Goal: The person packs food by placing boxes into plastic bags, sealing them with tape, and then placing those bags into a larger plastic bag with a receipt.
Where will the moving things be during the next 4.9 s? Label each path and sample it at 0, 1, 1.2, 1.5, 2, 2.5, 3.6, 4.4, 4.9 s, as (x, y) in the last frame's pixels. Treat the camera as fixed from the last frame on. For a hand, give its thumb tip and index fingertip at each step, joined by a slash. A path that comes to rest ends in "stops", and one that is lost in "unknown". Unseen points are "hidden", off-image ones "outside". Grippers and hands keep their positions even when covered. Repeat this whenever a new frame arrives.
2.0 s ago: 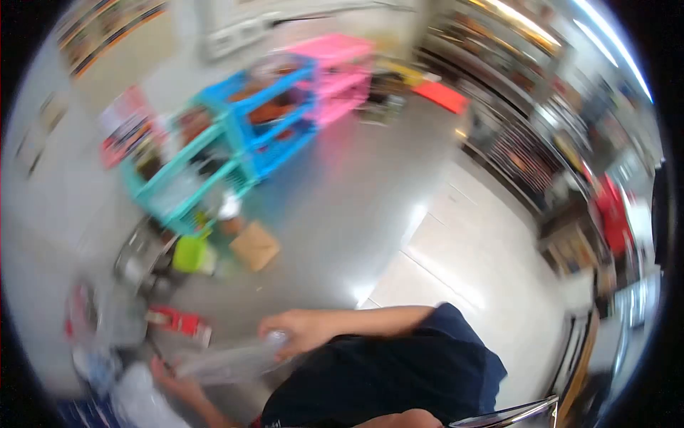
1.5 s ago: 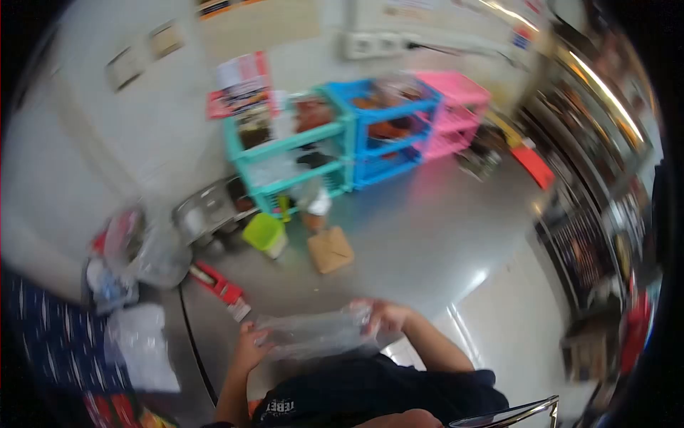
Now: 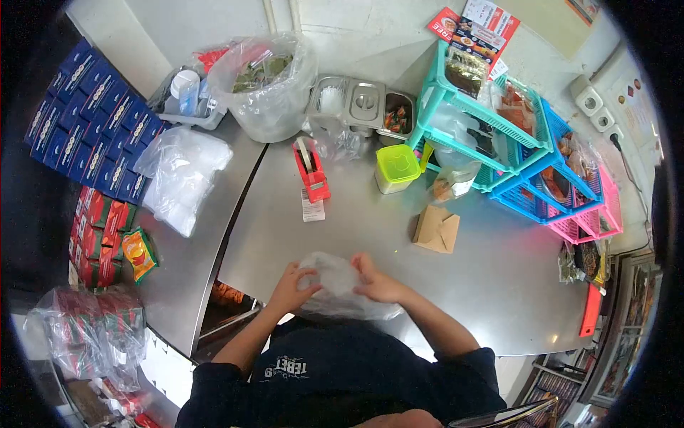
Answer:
clear plastic carrier bag: (340, 289) (317, 281) (326, 285) (321, 279) (327, 281) (336, 278) (331, 276) (303, 297) (329, 321)
brown paper food box: (436, 229) (436, 229) (436, 229) (436, 229) (436, 229) (436, 229) (322, 276) (335, 299) (329, 309)
small crumpled clear plastic bag: (340, 139) (340, 139) (340, 139) (340, 139) (339, 145) (456, 129) hidden hidden hidden
left hand: (316, 286)/(314, 270) (306, 279)/(308, 268) (302, 279)/(301, 265) (301, 272)/(300, 262) (290, 281)/(289, 264) (296, 281)/(293, 255) (291, 286)/(287, 259) (236, 285)/(245, 258) (272, 338)/(277, 278)
right hand: (347, 283)/(351, 267) (320, 274)/(313, 258) (339, 258)/(338, 249) (332, 264)/(333, 264) (337, 162)/(344, 145) (472, 129)/(476, 122) (325, 292)/(311, 258) (394, 322)/(394, 317) (398, 364)/(401, 347)

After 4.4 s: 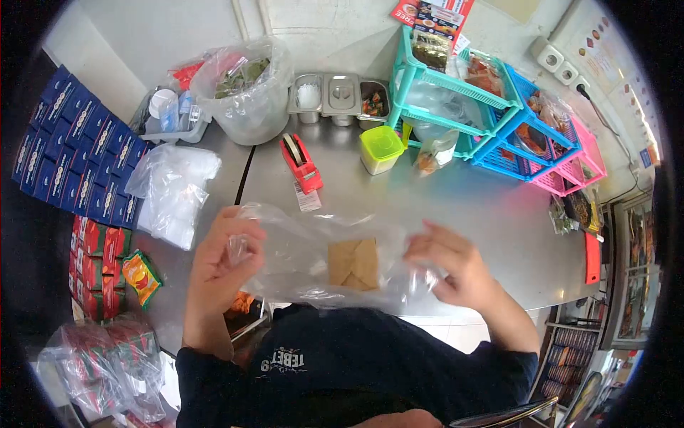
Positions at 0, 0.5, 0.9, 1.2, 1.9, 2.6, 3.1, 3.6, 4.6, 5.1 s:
clear plastic carrier bag: (326, 260) (356, 276) (358, 262) (317, 299) (330, 262) (244, 242) (268, 253) (270, 270) (308, 271) (339, 298)
left hand: (259, 262)/(267, 230) (302, 308)/(304, 235) (340, 284)/(344, 254) (332, 283)/(342, 262) (345, 273)/(350, 258) (276, 224)/(280, 205) (267, 246)/(271, 225) (272, 255)/(275, 242) (338, 280)/(335, 271) (340, 290)/(336, 279)
right hand: (413, 272)/(412, 266) (427, 310)/(427, 290) (332, 284)/(344, 243) (323, 280)/(319, 268) (356, 255)/(341, 222) (281, 249)/(279, 230) (304, 85)/(305, 81) (305, 71)/(307, 70) (346, 265)/(344, 261) (342, 281)/(338, 272)

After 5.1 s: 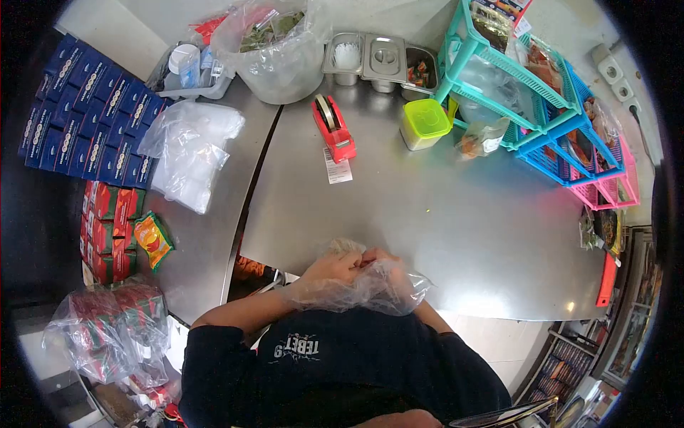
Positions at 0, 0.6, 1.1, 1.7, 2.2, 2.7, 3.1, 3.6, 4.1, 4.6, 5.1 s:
clear plastic carrier bag: (361, 287) (328, 239) (328, 245) (327, 252) (328, 251) (336, 278) (349, 270) (322, 245) (372, 280) (274, 385) outside
brown paper food box: hidden (375, 254) (382, 252) (387, 248) (386, 248) hidden hidden hidden hidden (278, 407) outside
small white order slip: (339, 169) (339, 169) (339, 169) (339, 169) (339, 169) (339, 169) (339, 169) (343, 172) (335, 173) (225, 410) hidden
left hand: (363, 280)/(361, 266) (354, 249)/(350, 253) (355, 253)/(356, 255) (354, 261)/(357, 255) (355, 264)/(357, 259) (358, 270)/(356, 264) (361, 262)/(362, 252) (330, 172)/(320, 168) (326, 182)/(322, 181) (223, 410)/(224, 408) outside
right hand: (366, 267)/(364, 257) (353, 279)/(352, 270) (357, 277)/(356, 269) (363, 267)/(364, 260) (365, 266)/(367, 261) (369, 271)/(369, 268) (376, 267)/(380, 263) (351, 260)/(358, 236) (371, 244)/(379, 226) (287, 363)/(283, 348) outside/(208, 427)

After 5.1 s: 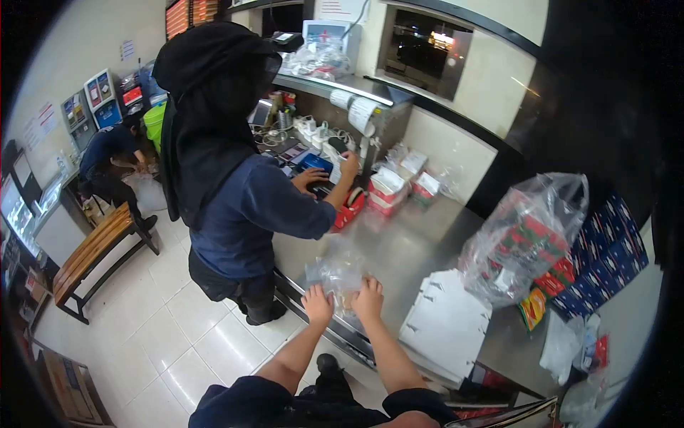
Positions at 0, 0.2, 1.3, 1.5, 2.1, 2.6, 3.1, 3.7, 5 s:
clear plastic carrier bag: (338, 276) (339, 263) (350, 233) stops
brown paper food box: (346, 300) (348, 294) (358, 268) stops
large plastic bag of red boxes: (529, 230) (529, 230) (529, 230) (533, 233) (543, 223) (533, 229) (512, 185) (477, 204) (477, 200)
long white receipt: hidden hidden (509, 279) (513, 282) (517, 196) (485, 213) (463, 203) (443, 194) (423, 194)
left hand: (331, 292)/(321, 284) (333, 292)/(327, 283) (490, 268)/(497, 248) (519, 238)/(521, 206) (521, 199)/(524, 208) (489, 210)/(492, 212) (474, 189)/(475, 192) (444, 198)/(446, 198) (421, 168)/(428, 175)
right hand: (357, 290)/(363, 276) (354, 271)/(360, 258) (515, 279)/(518, 274) (518, 287)/(522, 280) (555, 223)/(576, 215) (559, 166)/(578, 157) (538, 106)/(542, 100) (502, 149)/(506, 146) (433, 211)/(433, 216)

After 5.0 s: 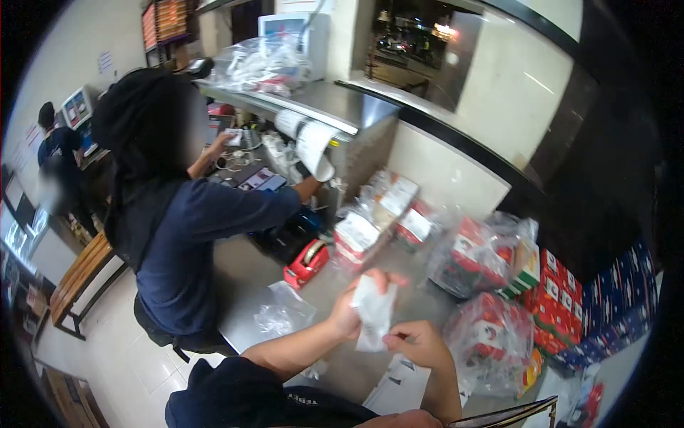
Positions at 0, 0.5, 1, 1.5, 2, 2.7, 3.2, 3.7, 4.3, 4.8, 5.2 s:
long white receipt: (373, 311) (252, 279) (228, 280) (207, 280) (219, 302) (233, 315) (230, 330) (289, 393) (521, 338) (545, 335) (537, 344)
white printed receipt: (315, 148) (311, 146) (291, 239) (217, 279) (225, 301) (237, 314) (232, 327) (292, 394) (522, 332) (540, 334) (527, 334)
left hand: (371, 277)/(382, 288) (263, 274)/(262, 273) (256, 245)/(271, 239) (215, 286)/(226, 275) (222, 312)/(228, 299) (232, 323)/(239, 312) (223, 322)/(235, 318) (295, 381)/(304, 380) (529, 320)/(530, 303) (530, 337)/(537, 329) (524, 338)/(522, 337)
right hand: (389, 330)/(390, 333) (310, 160)/(317, 139) (295, 262)/(291, 234) (291, 279)/(301, 271) (307, 269)/(308, 271) (313, 268)/(329, 258) (322, 290)/(333, 262) (302, 377)/(299, 324) (512, 359)/(535, 327) (550, 334)/(568, 306) (536, 342)/(552, 306)

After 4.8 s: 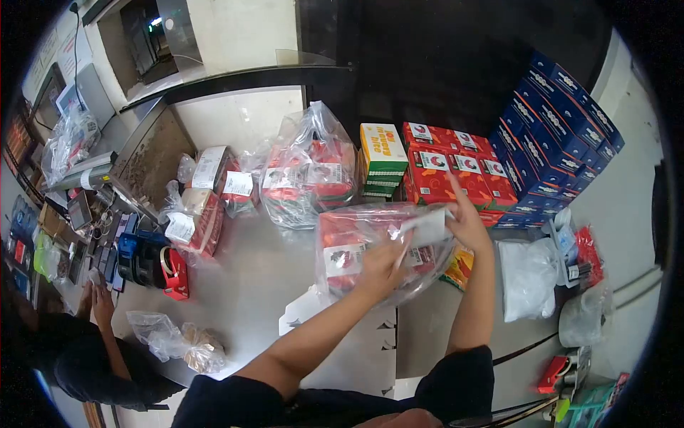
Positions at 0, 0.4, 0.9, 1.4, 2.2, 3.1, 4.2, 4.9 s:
large plastic bag of red boxes: (379, 251) (379, 252) (372, 254) (372, 255) (371, 256) (363, 252) (348, 253) (352, 251)
long white receipt: (427, 228) (416, 247) (413, 253) (410, 248) (409, 247) hidden (435, 251) (433, 255)
white printed receipt: (417, 230) (389, 241) (372, 250) (368, 250) (365, 249) hidden hidden hidden
left hand: (396, 243)/(400, 229) (385, 250)/(387, 247) (316, 237)/(320, 211) (347, 272)/(349, 250) (312, 261)/(313, 237) (433, 267)/(439, 254) (426, 274)/(438, 256) (427, 274)/(438, 258)
right hand: (441, 221)/(449, 174) (415, 244)/(410, 188) (404, 240)/(380, 202) (399, 239)/(367, 202) (418, 237)/(411, 195) (432, 239)/(445, 212) (430, 266)/(428, 267) (428, 262)/(425, 263)

